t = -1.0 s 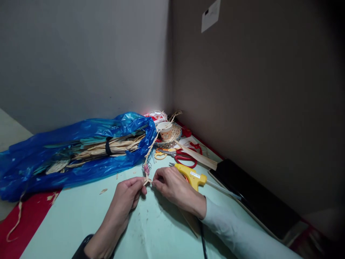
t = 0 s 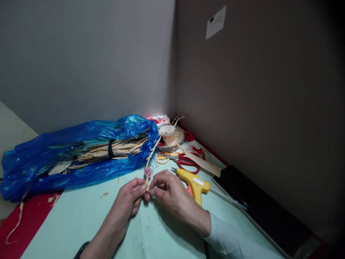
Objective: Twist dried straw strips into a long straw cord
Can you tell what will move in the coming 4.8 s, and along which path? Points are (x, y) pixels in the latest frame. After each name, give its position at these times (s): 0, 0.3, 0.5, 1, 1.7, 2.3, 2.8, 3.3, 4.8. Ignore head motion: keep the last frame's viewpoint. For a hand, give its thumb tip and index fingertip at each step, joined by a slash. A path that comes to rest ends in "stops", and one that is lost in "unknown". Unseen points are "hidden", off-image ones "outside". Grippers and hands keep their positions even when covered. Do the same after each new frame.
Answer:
left hand: (165, 183)/(162, 184) (162, 188)/(159, 184) (162, 186)/(160, 191) (164, 183)/(159, 195) (165, 185)/(162, 187) (165, 187)/(164, 194) (161, 198)/(169, 195) (153, 208)/(168, 196) (167, 187)/(169, 188)
right hand: (169, 189)/(165, 192) (169, 190)/(165, 189) (170, 189)/(166, 186) (168, 186)/(168, 192) (170, 182)/(171, 191) (167, 185)/(166, 194) (171, 184)/(169, 189) (171, 187)/(170, 189) (168, 204)/(163, 199)

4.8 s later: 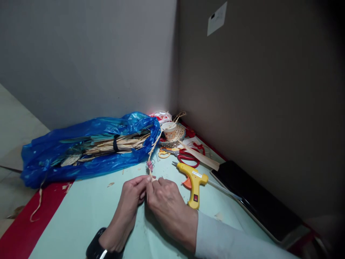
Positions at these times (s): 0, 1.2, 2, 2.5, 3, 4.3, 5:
wide dried straw strip: (201, 158) (201, 158) (201, 158) (201, 158) (200, 152) (167, 189) (165, 196)
right hand: (170, 192)/(165, 188) (171, 177)/(170, 183) (171, 178)/(171, 179) (173, 178)/(171, 175) (200, 153)/(196, 148) (173, 174)/(175, 179) (174, 177)/(175, 182)

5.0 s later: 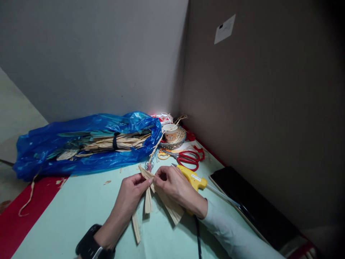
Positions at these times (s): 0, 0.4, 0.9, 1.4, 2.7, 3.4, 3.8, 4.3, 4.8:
wide dried straw strip: (163, 196) (163, 197) (163, 200) (154, 200) (163, 202) (168, 194) (176, 209) (175, 210) (173, 212)
right hand: (173, 177)/(173, 183) (173, 178)/(173, 181) (171, 178)/(172, 181) (166, 180)/(167, 183) (174, 162)/(172, 165) (173, 164)/(175, 167) (168, 178)/(170, 180) (169, 176)/(169, 180) (168, 176)/(166, 176)

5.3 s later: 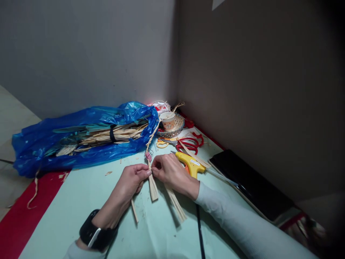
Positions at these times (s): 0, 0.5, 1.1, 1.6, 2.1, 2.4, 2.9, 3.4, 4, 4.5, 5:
wide dried straw strip: (172, 197) (175, 201) (163, 205) (149, 209) (142, 209) (143, 211) (156, 209) (161, 206) (154, 219) (158, 207) (174, 195)
left hand: (171, 169)/(167, 171) (167, 168)/(169, 172) (168, 172)/(169, 172) (168, 170)/(166, 170) (170, 170)/(166, 167) (168, 170)/(163, 166) (164, 171)/(165, 170) (163, 170)/(164, 180) (163, 176)/(166, 177) (164, 163)/(163, 164) (171, 169)/(169, 177)
right hand: (171, 167)/(169, 170) (172, 168)/(175, 172) (167, 170)/(167, 177) (163, 171)/(169, 177) (165, 169)/(166, 179) (167, 168)/(171, 178) (171, 170)/(173, 179) (169, 170)/(172, 178) (168, 170)/(166, 180) (165, 168)/(165, 177) (169, 171)/(170, 180)

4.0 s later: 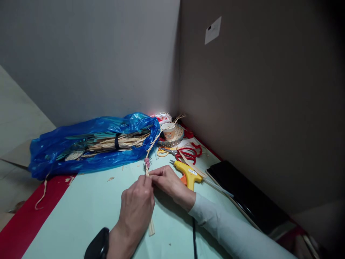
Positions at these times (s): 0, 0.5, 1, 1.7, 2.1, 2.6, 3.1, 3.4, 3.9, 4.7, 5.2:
wide dried straw strip: (151, 224) (156, 212) (172, 202) hidden hidden hidden hidden hidden hidden hidden hidden
left hand: (162, 183)/(166, 185) (164, 170)/(163, 171) (170, 177)/(168, 184) (168, 179)/(163, 187) (165, 181)/(163, 184) (167, 180)/(162, 178) (161, 182)/(162, 192) (164, 191)/(170, 193) (168, 179)/(166, 187) (168, 185)/(162, 190) (165, 183)/(160, 192)
right hand: (167, 177)/(165, 187) (165, 175)/(164, 184) (169, 178)/(169, 187) (168, 188)/(167, 190) (160, 185)/(165, 187) (164, 180)/(167, 191) (168, 182)/(170, 192) (164, 180)/(169, 190) (162, 182)/(164, 193) (174, 184)/(174, 191) (163, 205)/(162, 202)

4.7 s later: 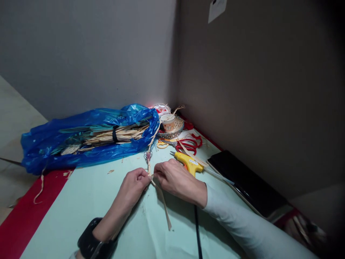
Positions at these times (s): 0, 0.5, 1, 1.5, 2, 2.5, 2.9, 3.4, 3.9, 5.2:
narrow dried straw strip: (199, 160) (199, 160) (199, 160) (199, 160) (199, 160) (199, 160) (199, 160) (184, 140) (175, 195) (179, 211)
left hand: (169, 176)/(163, 181) (166, 174)/(161, 183) (167, 176)/(165, 185) (163, 178)/(162, 191) (165, 171)/(164, 176) (166, 171)/(162, 178) (167, 171)/(162, 180) (165, 171)/(162, 181) (166, 171)/(164, 177) (168, 171)/(166, 173)
right hand: (175, 174)/(176, 182) (165, 195)/(163, 192) (166, 174)/(167, 180) (167, 175)/(164, 181) (164, 174)/(161, 179) (167, 176)/(166, 169) (169, 170)/(169, 171) (202, 138)/(200, 142) (172, 172)/(172, 179) (171, 180)/(179, 188)

